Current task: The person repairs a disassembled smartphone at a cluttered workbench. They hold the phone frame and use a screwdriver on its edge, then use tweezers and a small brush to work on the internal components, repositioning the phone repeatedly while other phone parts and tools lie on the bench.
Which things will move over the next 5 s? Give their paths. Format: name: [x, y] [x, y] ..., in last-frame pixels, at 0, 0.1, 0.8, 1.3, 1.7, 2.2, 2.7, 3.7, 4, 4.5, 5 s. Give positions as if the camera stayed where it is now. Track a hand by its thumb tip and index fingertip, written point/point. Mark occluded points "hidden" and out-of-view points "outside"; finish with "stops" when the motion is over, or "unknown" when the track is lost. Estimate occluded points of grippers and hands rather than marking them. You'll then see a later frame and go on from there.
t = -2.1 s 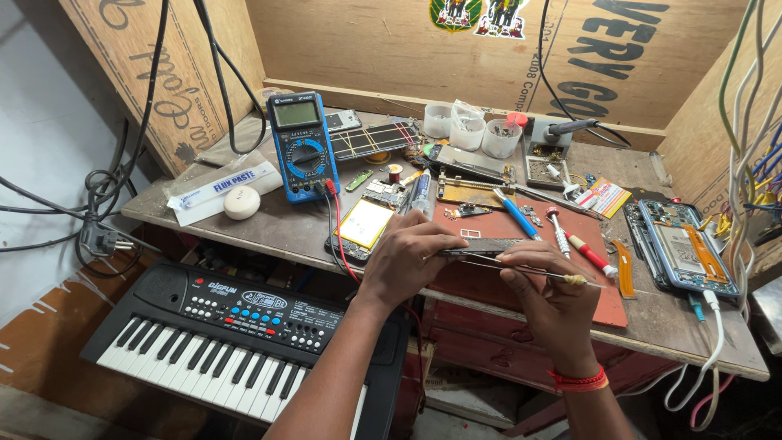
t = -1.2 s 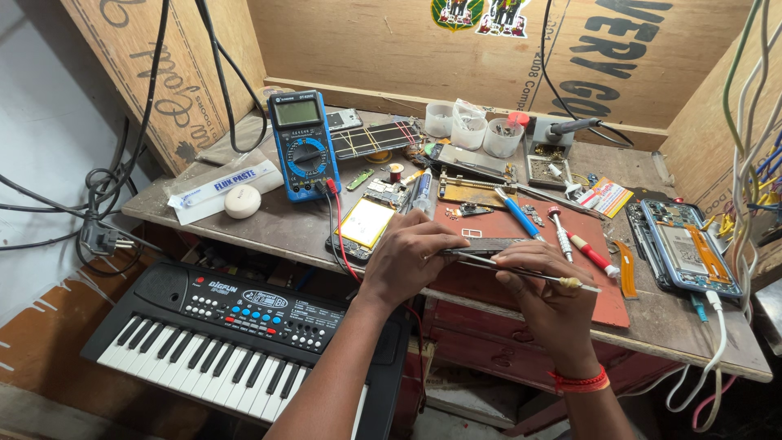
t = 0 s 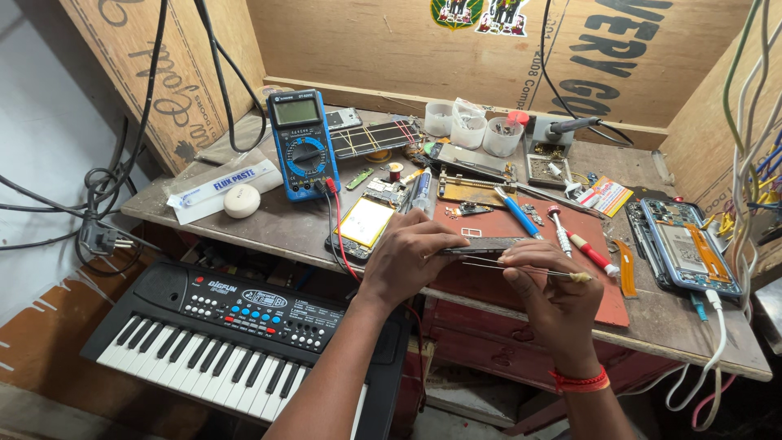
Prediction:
metal tweezers with brush end: [530, 269] [531, 269] [528, 269] [529, 269] [542, 265] [541, 267] [540, 268] [536, 269] [526, 270] [536, 259] [642, 268]
right hand: [506, 270]/[508, 261] [505, 270]/[508, 260] [502, 270]/[504, 260] [506, 270]/[508, 261] [519, 264]/[526, 255] [514, 264]/[522, 255] [516, 263]/[522, 256] [506, 269]/[512, 257] [499, 270]/[504, 260] [510, 263]/[510, 260] [611, 246]/[614, 251]

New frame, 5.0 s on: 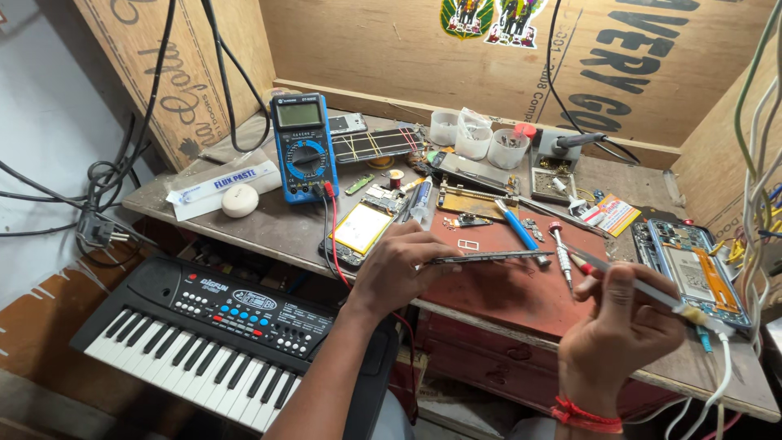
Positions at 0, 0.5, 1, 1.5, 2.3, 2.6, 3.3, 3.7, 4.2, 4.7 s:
metal tweezers with brush end: [645, 291] [608, 288] [550, 298] [565, 306] [538, 307] [538, 308] [539, 309] [577, 313] [573, 300] [626, 289]
left hand: [454, 273]/[455, 256] [451, 269]/[453, 252] [450, 268]/[449, 253] [449, 269]/[448, 255] [450, 266]/[439, 257] stops
right hand: [614, 266]/[617, 271] [571, 273]/[580, 266] [528, 286]/[535, 279] [538, 285]/[548, 281] [525, 284]/[534, 287] [525, 283]/[533, 286] [527, 283]/[535, 285] [552, 279]/[556, 277] [543, 282]/[557, 266] [584, 278]/[584, 257]

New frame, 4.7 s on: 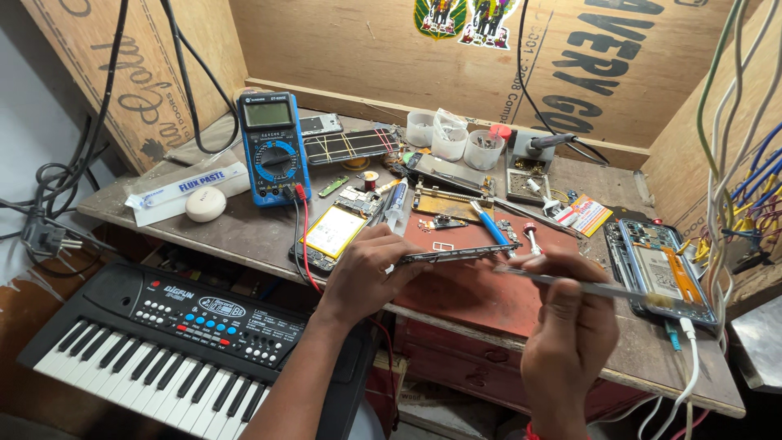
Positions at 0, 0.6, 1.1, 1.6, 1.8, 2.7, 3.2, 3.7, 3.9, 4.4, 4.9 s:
metal tweezers with brush end: [599, 290] [574, 277] [585, 273] [541, 270] [562, 272] [511, 260] [507, 258] [505, 260] [514, 260] [511, 264] [506, 268]
right hand: [559, 279]/[558, 258] [609, 290]/[563, 244] [595, 279]/[555, 253] [520, 278]/[520, 282] [541, 269]/[535, 268] [503, 256]/[495, 251] [495, 258]/[488, 254] [502, 256]/[492, 256] [507, 257]/[496, 257] [500, 263]/[492, 259] [492, 265]/[487, 261]

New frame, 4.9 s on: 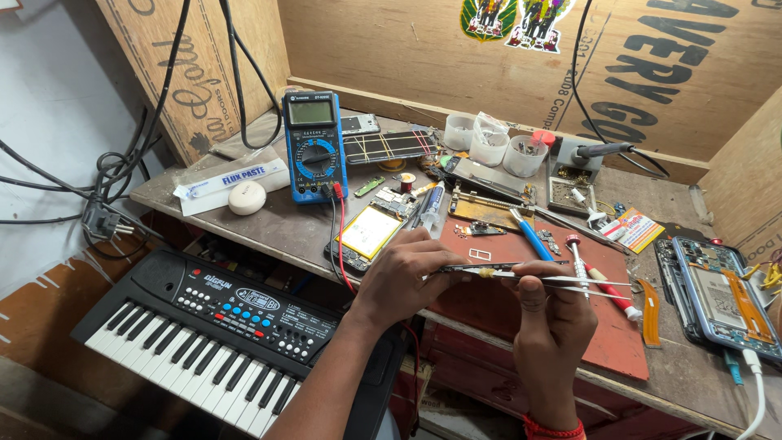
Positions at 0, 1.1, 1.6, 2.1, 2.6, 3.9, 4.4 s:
disassembled smartphone frame: [497, 266] [498, 266] [501, 265] [497, 265] [497, 264] [514, 266] [516, 265]
metal tweezers with brush end: [542, 280] [545, 282] [544, 285] [587, 285] [573, 276] [442, 410] [442, 432]
left hand: [459, 280]/[461, 266] [459, 281]/[463, 266] [458, 280]/[462, 264] [463, 279]/[461, 265] [472, 274]/[467, 262] [491, 296]/[476, 255] [491, 296]/[476, 254]
right hand: [527, 276]/[522, 271] [529, 278]/[524, 273] [532, 280]/[526, 271] [575, 278]/[566, 273] [570, 278]/[564, 266] [437, 422]/[443, 397] outside/[444, 417]

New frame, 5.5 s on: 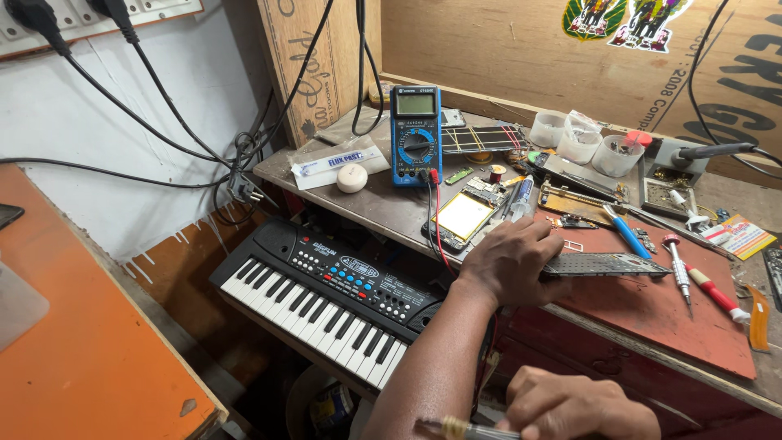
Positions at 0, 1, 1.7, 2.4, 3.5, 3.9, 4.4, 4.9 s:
disassembled smartphone frame: [596, 265] [598, 264] [596, 263] [595, 263] [572, 254] [565, 247] stops
metal tweezers with brush end: [503, 434] [508, 418] [523, 410] [490, 434] [683, 282] [639, 281] [620, 288] [625, 287]
left hand: [568, 292]/[553, 249] [569, 291]/[555, 249] [569, 291]/[555, 249] [567, 289]/[549, 255] [547, 272]/[533, 264] [546, 273]/[534, 240] [547, 270]/[526, 261] [544, 272]/[533, 255]
right hand: outside/[530, 420] [514, 431]/[515, 411] [530, 417]/[527, 399] [550, 436]/[535, 428] [676, 281]/[664, 277] [616, 274]/[627, 270] [603, 281]/[606, 272] [605, 278]/[608, 272]

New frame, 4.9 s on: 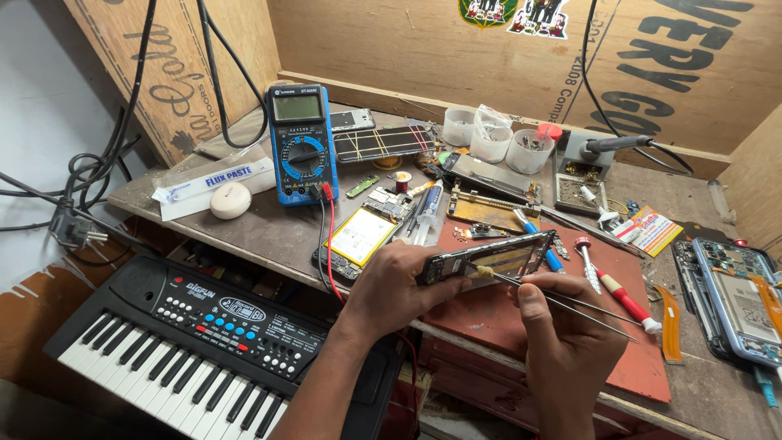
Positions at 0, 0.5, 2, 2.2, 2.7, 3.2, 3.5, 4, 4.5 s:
disassembled smartphone frame: [486, 260] [487, 262] [485, 264] [478, 263] [477, 270] stops
metal tweezers with brush end: [547, 296] [548, 297] [546, 303] [563, 300] [538, 293] [526, 300] stops
left hand: [466, 286]/[455, 266] [467, 288]/[457, 265] [453, 267]/[451, 264] [447, 262]/[445, 253] [439, 258]/[440, 268] [443, 262]/[447, 265] stops
right hand: [527, 287]/[530, 280] [528, 289]/[530, 281] [524, 294]/[527, 285] [537, 289]/[542, 281] [524, 291]/[519, 274] [506, 298]/[507, 276] stops

